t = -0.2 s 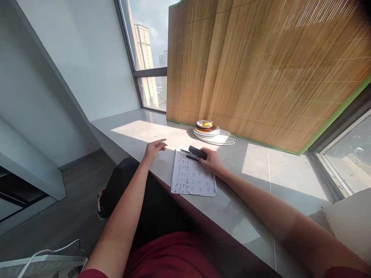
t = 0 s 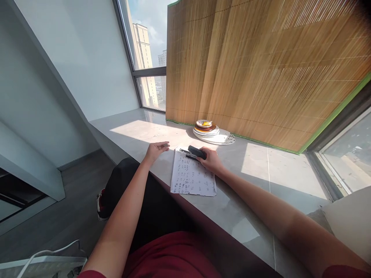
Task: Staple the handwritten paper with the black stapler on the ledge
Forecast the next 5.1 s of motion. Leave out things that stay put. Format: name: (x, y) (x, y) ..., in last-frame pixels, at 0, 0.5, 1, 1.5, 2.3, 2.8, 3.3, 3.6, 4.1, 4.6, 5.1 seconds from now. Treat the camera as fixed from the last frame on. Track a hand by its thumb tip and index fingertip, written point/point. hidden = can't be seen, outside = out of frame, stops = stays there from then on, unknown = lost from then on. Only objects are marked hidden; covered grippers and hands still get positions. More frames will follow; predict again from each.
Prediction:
black stapler: (197, 153) (196, 153) (196, 153) (197, 151) (196, 149) (194, 153) (194, 153) (196, 152) (187, 156) (185, 160) (189, 159)
left hand: (169, 147)/(168, 142) (173, 152)/(174, 149) unknown
right hand: (198, 157)/(198, 154) (195, 157)/(196, 154) (196, 157)/(197, 154) (197, 155)/(198, 153) (197, 152)/(198, 149) (195, 157)/(194, 153) (195, 156)/(195, 154) (197, 155)/(196, 151) (188, 159)/(188, 155) (186, 163)/(186, 158) (191, 162)/(191, 159)

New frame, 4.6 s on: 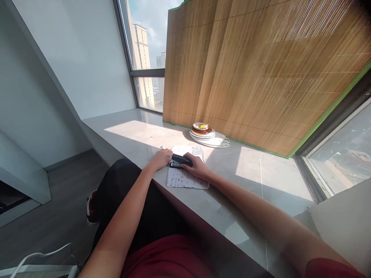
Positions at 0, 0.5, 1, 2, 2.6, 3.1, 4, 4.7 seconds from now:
black stapler: (181, 161) (186, 161) (185, 162) (185, 157) (187, 156) (186, 156) (185, 160) (187, 162)
left hand: (171, 157)/(175, 156) (170, 157)/(174, 155) (166, 149)/(168, 153) (165, 144)/(171, 154) (167, 149)/(171, 154) (171, 153)/(172, 156) (179, 172)/(174, 171) (163, 152)/(168, 151)
right hand: (182, 165)/(182, 160) (187, 164)/(187, 161) (195, 157)/(193, 159) (189, 161)/(181, 156) (193, 158)/(183, 154) (190, 160)/(182, 157) (178, 170)/(175, 171) (212, 150)/(212, 148)

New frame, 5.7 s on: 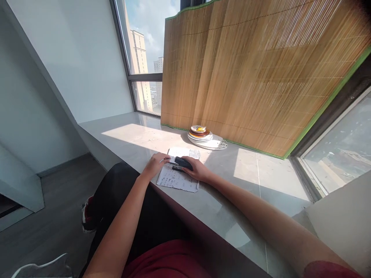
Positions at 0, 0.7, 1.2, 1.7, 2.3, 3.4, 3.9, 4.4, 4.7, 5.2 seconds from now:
black stapler: (183, 164) (183, 164) (188, 164) (188, 165) (208, 156) (209, 154) (208, 155) (204, 155) stops
handwritten paper: (180, 171) (180, 171) (180, 171) (180, 171) (182, 169) (185, 170) (188, 171) stops
left hand: (168, 159)/(170, 158) (170, 163)/(172, 164) (173, 166)/(173, 163) (178, 167)/(179, 159) (179, 168)/(182, 165) (196, 174)/(203, 167) (200, 175)/(206, 168) (202, 176)/(202, 167) (202, 175)/(203, 170) (202, 176)/(203, 171)
right hand: (183, 169)/(179, 159) (183, 169)/(179, 159) (188, 168)/(184, 160) (188, 167)/(185, 159) (206, 158)/(204, 152) (208, 155)/(205, 150) (205, 155)/(202, 150) (202, 156)/(198, 151) stops

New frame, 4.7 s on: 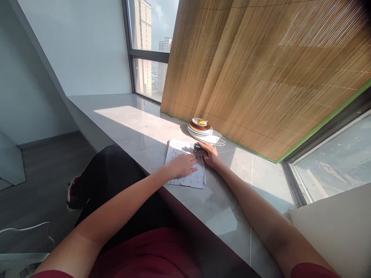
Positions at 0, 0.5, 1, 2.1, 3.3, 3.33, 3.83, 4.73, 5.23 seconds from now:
black stapler: (200, 149) (195, 149) (191, 151) (198, 149) (179, 155) (179, 155) (181, 155) (184, 161) (184, 161)
handwritten paper: (185, 164) (184, 165) (181, 165) (184, 166) (176, 167) stops
left hand: (197, 169)/(198, 163) (197, 169)/(198, 164) (197, 169)/(198, 165) (195, 169)/(197, 164) (166, 141)/(169, 146) (164, 142)/(167, 146) (164, 147)/(164, 151) (161, 143)/(164, 148) (124, 139)/(132, 143)
right hand: (199, 149)/(196, 144) (198, 150)/(194, 145) (197, 150)/(193, 145) (201, 150)/(195, 145) (183, 154)/(180, 148) (182, 155)/(180, 148) (183, 155)/(186, 151) (195, 151)/(199, 149) (159, 142)/(164, 136)

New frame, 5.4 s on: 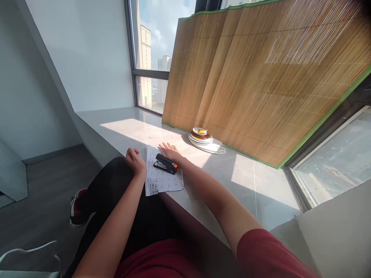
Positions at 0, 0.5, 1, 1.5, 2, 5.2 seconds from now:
left hand: (130, 151)/(138, 154) (155, 150)/(159, 155) (172, 151)/(176, 147) (164, 148)/(166, 147) (166, 153)/(171, 153) (167, 162)/(172, 160)
right hand: (161, 153)/(159, 147) (181, 160)/(176, 154) (190, 159)/(185, 155) (183, 156)/(178, 152) (183, 154)/(180, 153) unknown

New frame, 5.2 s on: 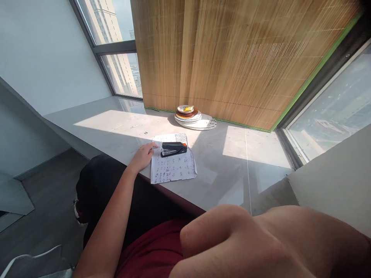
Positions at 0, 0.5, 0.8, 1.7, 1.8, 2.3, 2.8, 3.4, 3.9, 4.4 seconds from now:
left hand: (152, 150)/(158, 147) (152, 150)/(159, 147) (155, 150)/(160, 147) (163, 160)/(159, 146) (163, 160)/(159, 146) (163, 159)/(157, 142) (148, 143)/(156, 140) (155, 143)/(155, 140) (167, 146)/(168, 146) (142, 136)/(146, 134)

